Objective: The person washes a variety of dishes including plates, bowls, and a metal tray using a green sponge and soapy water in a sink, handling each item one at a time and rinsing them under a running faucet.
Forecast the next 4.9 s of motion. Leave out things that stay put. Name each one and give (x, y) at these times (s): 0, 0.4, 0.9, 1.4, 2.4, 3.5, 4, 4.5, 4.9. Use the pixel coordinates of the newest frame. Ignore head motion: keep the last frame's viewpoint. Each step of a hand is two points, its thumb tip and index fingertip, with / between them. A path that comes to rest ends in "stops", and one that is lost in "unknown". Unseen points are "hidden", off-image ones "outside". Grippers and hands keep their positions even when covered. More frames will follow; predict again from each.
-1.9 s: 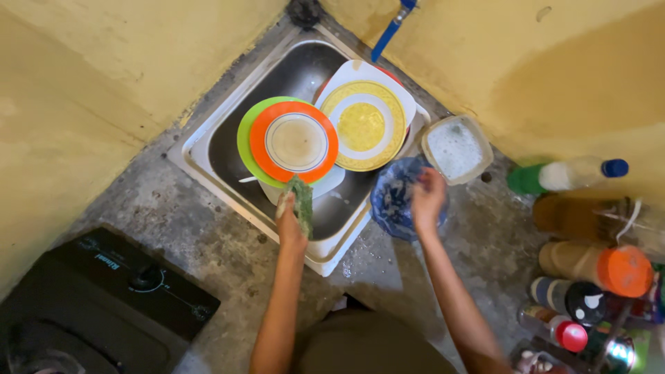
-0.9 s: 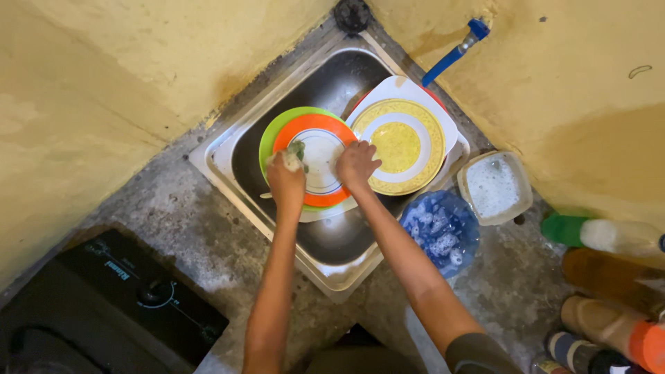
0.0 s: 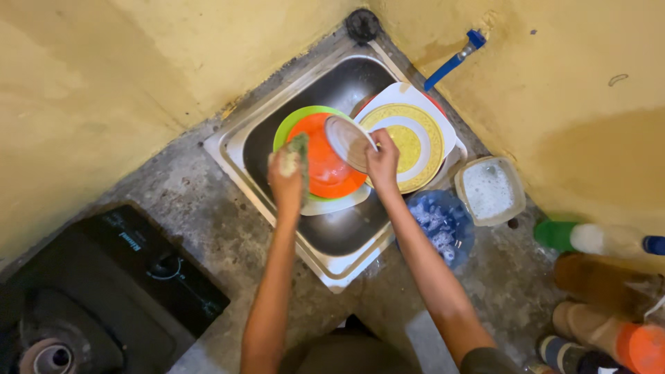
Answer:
green sponge: (297, 159) (384, 181) (389, 191) (390, 207) (390, 214) (350, 222) (398, 242) (398, 244) (390, 246)
small white plate with thin rim lines: (351, 144) (360, 191) (402, 202) (405, 206) (397, 216) (393, 222) (373, 230) (395, 225) (406, 228)
left hand: (297, 157)/(290, 145) (390, 194)/(402, 167) (395, 209)/(413, 184) (405, 219)/(402, 195) (401, 213)/(397, 191) (361, 220)/(357, 204) (404, 239)/(390, 204) (397, 265)/(412, 241) (393, 257)/(408, 242)
right hand: (368, 142)/(373, 143) (397, 195)/(394, 173) (420, 218)/(424, 182) (418, 201)/(414, 181) (399, 228)/(393, 215) (420, 219)/(410, 206) (411, 229)/(400, 220) (429, 226)/(417, 220) (440, 228)/(429, 218)

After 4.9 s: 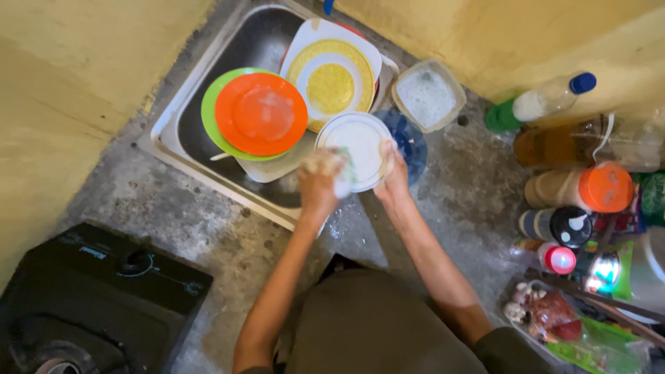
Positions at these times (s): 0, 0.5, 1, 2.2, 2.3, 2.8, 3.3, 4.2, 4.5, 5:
green sponge: (341, 171) (286, 189) (280, 194) (279, 199) (280, 199) (280, 199) (278, 199) (282, 199) (272, 192) (271, 194)
small white plate with thin rim lines: (355, 152) (396, 161) (393, 161) (388, 161) (386, 160) (382, 159) (382, 156) (381, 156) (388, 159) (388, 159)
left hand: (348, 181)/(356, 161) (272, 176)/(281, 170) (267, 181)/(276, 176) (268, 186)/(275, 181) (268, 186)/(275, 181) (268, 187)/(276, 183) (269, 187)/(276, 182) (267, 185)/(276, 181) (256, 184)/(266, 175) (256, 186)/(265, 177)
right hand: (388, 142)/(377, 136) (421, 163)/(421, 156) (418, 163)/(418, 157) (410, 163)/(424, 162) (409, 165)/(423, 162) (404, 161)/(416, 158) (404, 155)/(416, 153) (391, 144)/(403, 136) (313, 114)/(316, 108) (302, 106)/(318, 100)

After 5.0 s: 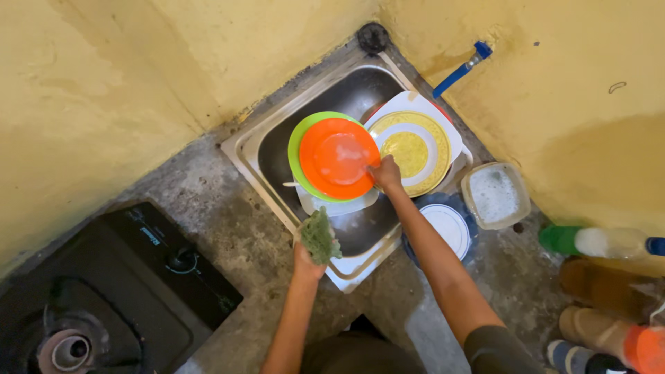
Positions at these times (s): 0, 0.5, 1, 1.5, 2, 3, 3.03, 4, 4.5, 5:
green sponge: (319, 237) (324, 238) (337, 243) (403, 229) (426, 239) (442, 249) (435, 242) (451, 240) (400, 240) (360, 239)
orange plate: (340, 158) (361, 162) (400, 151) (397, 221) (419, 209) (436, 201) (434, 199) (422, 199) (401, 203) (377, 236)
left hand: (309, 225)/(319, 219) (314, 226)/(324, 220) (325, 229)/(335, 226) (417, 227)/(406, 189) (422, 248)/(440, 230) (439, 253)/(447, 225) (434, 248)/(437, 220) (444, 207)/(448, 174) (384, 209)/(401, 203) (358, 203)/(374, 197)
right hand: (367, 163)/(383, 163) (390, 163)/(390, 158) (421, 172)/(424, 165) (428, 250)/(426, 221) (454, 236)/(452, 217) (462, 230)/(461, 199) (460, 228)/(457, 198) (434, 249)/(433, 223) (401, 260)/(396, 243) (381, 293)/(373, 277)

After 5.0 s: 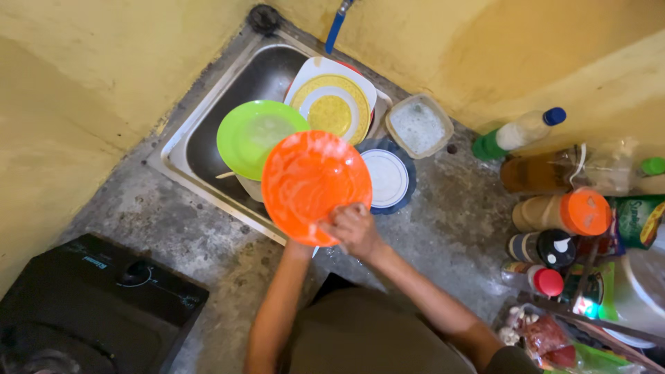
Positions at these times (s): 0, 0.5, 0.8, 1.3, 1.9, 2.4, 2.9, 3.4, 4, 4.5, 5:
green sponge: (302, 196) (275, 208) (275, 215) (276, 215) (267, 208) (266, 210) (280, 210) (342, 136) (355, 182) (322, 126) (348, 123)
orange plate: (316, 188) (372, 178) (376, 181) (377, 178) (388, 177) stops
lime green plate: (263, 139) (263, 139) (263, 139) (263, 139) (259, 132) (263, 122) (300, 113) (335, 152) (353, 154) (334, 163) (321, 154)
left hand: (290, 163)/(306, 155) (251, 195)/(273, 181) (251, 205)/(271, 193) (253, 206)/(270, 193) (245, 199)/(261, 186) (242, 200)/(258, 187) (262, 196)/(272, 183) (364, 140)/(341, 112) (372, 188)/(380, 161) (337, 140)/(332, 112) (365, 143)/(370, 113)
right hand: (332, 236)/(319, 224) (374, 214)/(367, 203) (376, 216)/(370, 205) (376, 217)/(371, 199) (306, 152)/(316, 144) (306, 135)/(302, 132) (352, 125)/(348, 123) (386, 180)/(379, 156) (413, 193)/(400, 158) (397, 196)/(384, 160) (385, 189)/(375, 154)

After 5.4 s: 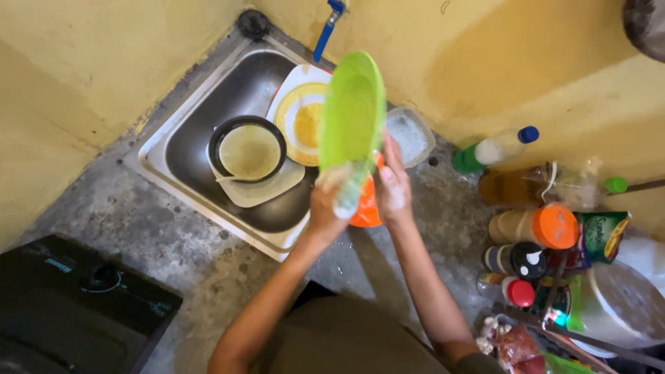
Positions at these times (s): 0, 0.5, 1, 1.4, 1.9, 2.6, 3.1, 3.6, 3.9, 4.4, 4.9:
green sponge: (350, 187) (286, 171) (375, 175) (372, 175) (331, 204) (293, 214) (275, 218) (272, 213) (270, 203) stops
lime green plate: (352, 123) (360, 143) (329, 159) (328, 159) (324, 157) (365, 183) (371, 184) (369, 195) stops
yellow and white patterned plate: (311, 125) (311, 125) (311, 125) (311, 125) (311, 125) (311, 125) (311, 125) (311, 125) (311, 125) (314, 118) (304, 76)
left hand: (361, 190)/(362, 175) (309, 174)/(277, 157) (378, 181)/(376, 162) (374, 181)/(374, 161) (349, 195)/(339, 172) (276, 199)/(293, 193) (257, 207)/(273, 199) (255, 201)/(270, 194) (252, 193)/(267, 185) (251, 193)/(265, 186) (257, 192)/(269, 184)
right hand: (385, 169)/(384, 138) (397, 184)/(385, 164) (376, 196)/(372, 184) (375, 200)/(369, 191) (341, 206)/(335, 191) (371, 218)/(363, 213) (373, 223)/(364, 213) (376, 211)/(369, 192) (287, 143)/(277, 131) (354, 105)/(356, 95) (338, 104)/(344, 102)

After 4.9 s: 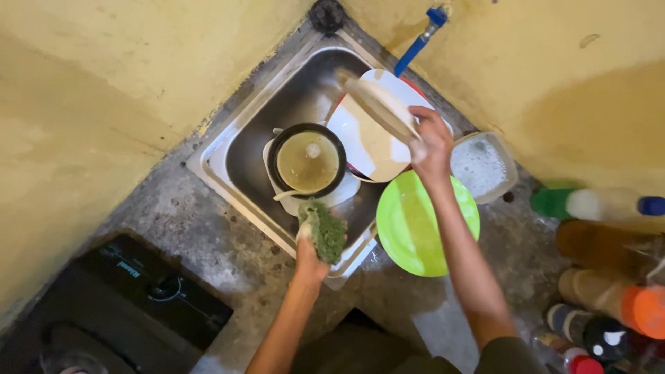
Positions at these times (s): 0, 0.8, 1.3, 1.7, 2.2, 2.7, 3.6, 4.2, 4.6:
green sponge: (324, 231) (423, 163) (458, 218) (464, 229) (411, 187) (454, 250) (448, 178) hidden hidden
yellow and white patterned plate: (382, 111) (394, 204) (429, 179) (444, 181) (446, 189) (450, 189) (418, 194) (398, 189) (357, 221)
left hand: (313, 216)/(325, 209) (446, 187)/(459, 172) (454, 226)/(458, 201) (457, 251)/(485, 231) (411, 200)/(421, 172) (438, 260)/(455, 232) (453, 185)/(456, 149) (411, 192)/(429, 183) (351, 196)/(377, 193)
right hand: (413, 136)/(420, 136) (442, 248)/(443, 217) (468, 240)/(476, 206) (482, 250)/(490, 207) (482, 258)/(483, 217) (490, 239)/(491, 196) (439, 248)/(436, 231) (413, 254)/(410, 238) (380, 289)/(371, 274)

